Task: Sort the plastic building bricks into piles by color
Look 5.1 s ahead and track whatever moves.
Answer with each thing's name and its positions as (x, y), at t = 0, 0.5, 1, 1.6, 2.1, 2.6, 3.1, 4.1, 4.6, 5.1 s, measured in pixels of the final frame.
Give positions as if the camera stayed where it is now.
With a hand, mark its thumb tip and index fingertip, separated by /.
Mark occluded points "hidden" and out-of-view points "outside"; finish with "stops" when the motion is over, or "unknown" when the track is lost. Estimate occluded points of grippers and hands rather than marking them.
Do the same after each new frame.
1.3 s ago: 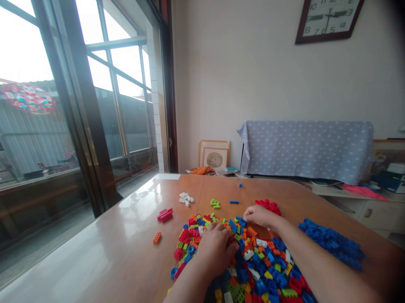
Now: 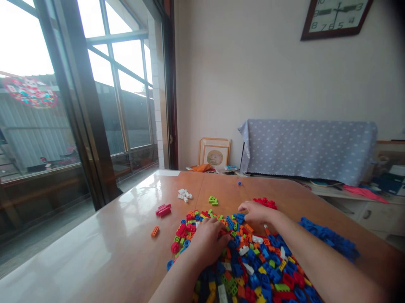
left hand: (229, 236)/(228, 237) (226, 234)/(223, 237) (226, 233)/(220, 236) (222, 227)/(221, 228) (209, 215)/(208, 210) (166, 215)/(164, 215) (158, 228)/(158, 225) (165, 227)/(166, 224) (163, 225)/(164, 219) (177, 204)/(175, 200)
right hand: (246, 220)/(243, 217) (246, 224)/(247, 221) (245, 224)/(245, 221) (237, 227)/(237, 226) (259, 240)/(257, 243) (270, 229)/(270, 238) (270, 228)/(268, 235) (264, 231)/(264, 239) (262, 233)/(262, 241) (264, 232)/(262, 237)

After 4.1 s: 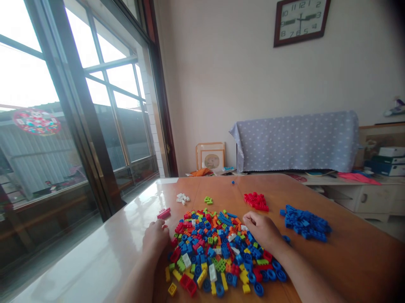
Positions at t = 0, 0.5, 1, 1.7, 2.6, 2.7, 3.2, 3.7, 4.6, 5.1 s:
lime green brick: hidden hidden hidden hidden hidden hidden (234, 222) (233, 215) (223, 205) (218, 204)
left hand: (165, 227)/(166, 225) (164, 226)/(164, 221) (173, 205)/(172, 202) (167, 196)/(169, 197) (215, 224)/(216, 218) (216, 227)/(216, 218) stops
right hand: (246, 219)/(248, 226) (244, 221)/(246, 228) (247, 219)/(246, 225) (249, 237)/(243, 234) (244, 236)/(243, 235) (244, 236)/(243, 235) (239, 224)/(239, 225) (237, 219)/(236, 216) (225, 206)/(226, 203) (215, 200)/(217, 200)

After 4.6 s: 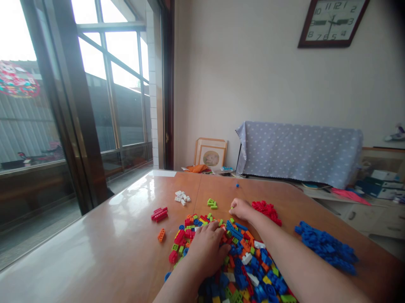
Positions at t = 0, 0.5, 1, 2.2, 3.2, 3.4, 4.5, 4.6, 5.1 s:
lime green brick: (230, 211) (223, 209) hidden (214, 208) (209, 205) stops
left hand: (230, 248)/(228, 235) (230, 248)/(227, 235) (229, 248)/(226, 238) (224, 241)/(221, 241) (224, 242)/(221, 242) (225, 243)/(221, 241) (225, 242)/(222, 241) (225, 242)/(222, 240) (222, 241)/(220, 238)
right hand: (232, 213)/(233, 209) (220, 205)/(222, 204) (226, 213)/(230, 213) (214, 211)/(219, 207) (213, 205)/(213, 203) (226, 211)/(226, 211) (235, 208)/(239, 211) (231, 207)/(235, 210) (230, 210)/(235, 213)

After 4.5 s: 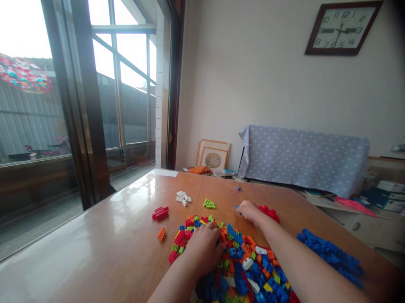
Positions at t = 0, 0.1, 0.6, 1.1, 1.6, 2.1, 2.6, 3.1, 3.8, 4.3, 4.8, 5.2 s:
long light-blue brick: (234, 233) (234, 233) (234, 233) (234, 233) (236, 234) (238, 236) (241, 237) (247, 227) (237, 212) (236, 211) stops
right hand: (236, 211)/(240, 214) (232, 210)/(236, 213) (231, 213)/(236, 216) (236, 212)/(240, 215) (235, 238)/(239, 236) (240, 237)/(240, 238) (240, 232)/(235, 233) (243, 216)/(243, 219) (235, 208)/(237, 208) unknown

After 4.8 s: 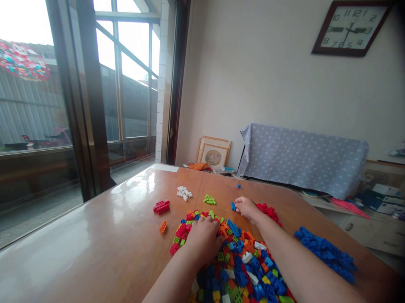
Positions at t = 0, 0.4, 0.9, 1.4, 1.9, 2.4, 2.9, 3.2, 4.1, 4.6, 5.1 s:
dark blue brick: hidden hidden hidden hidden hidden hidden (216, 222) (230, 227) (326, 238) hidden hidden
left hand: (224, 238)/(219, 236) (224, 238)/(219, 236) (221, 237)/(220, 237) (218, 237)/(219, 238) (218, 236)/(220, 239) (217, 218)/(220, 221) (219, 216)/(219, 217) (231, 225)/(228, 217) (221, 224)/(220, 222) (221, 227)/(220, 225) (220, 235)/(218, 234)
right hand: (233, 205)/(234, 204) (236, 212)/(235, 212) (238, 230)/(243, 233) (235, 233)/(239, 235) (242, 232)/(242, 234) (237, 236)/(241, 238) (238, 234)/(241, 238) (232, 237)/(230, 225) (327, 238)/(326, 235) (330, 241)/(326, 237) (274, 235)/(272, 240)

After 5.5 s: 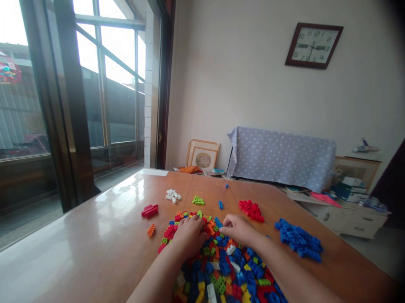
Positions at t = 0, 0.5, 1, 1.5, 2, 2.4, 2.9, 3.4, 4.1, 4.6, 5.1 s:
long light-blue brick: (218, 223) (222, 213) (225, 206) (225, 208) (221, 204) stops
small light-blue brick: hidden hidden hidden hidden hidden hidden (218, 226) (227, 216) (225, 209) (223, 207) (222, 208)
right hand: (223, 231)/(225, 230) (226, 217)/(229, 221) (222, 207)/(228, 211) (224, 203)/(228, 211) (220, 208)/(223, 209) (222, 208)/(222, 206) (220, 226)/(224, 226) (226, 211)/(228, 216) (225, 212)/(228, 211) (223, 210)/(227, 211) (219, 224)/(221, 225)

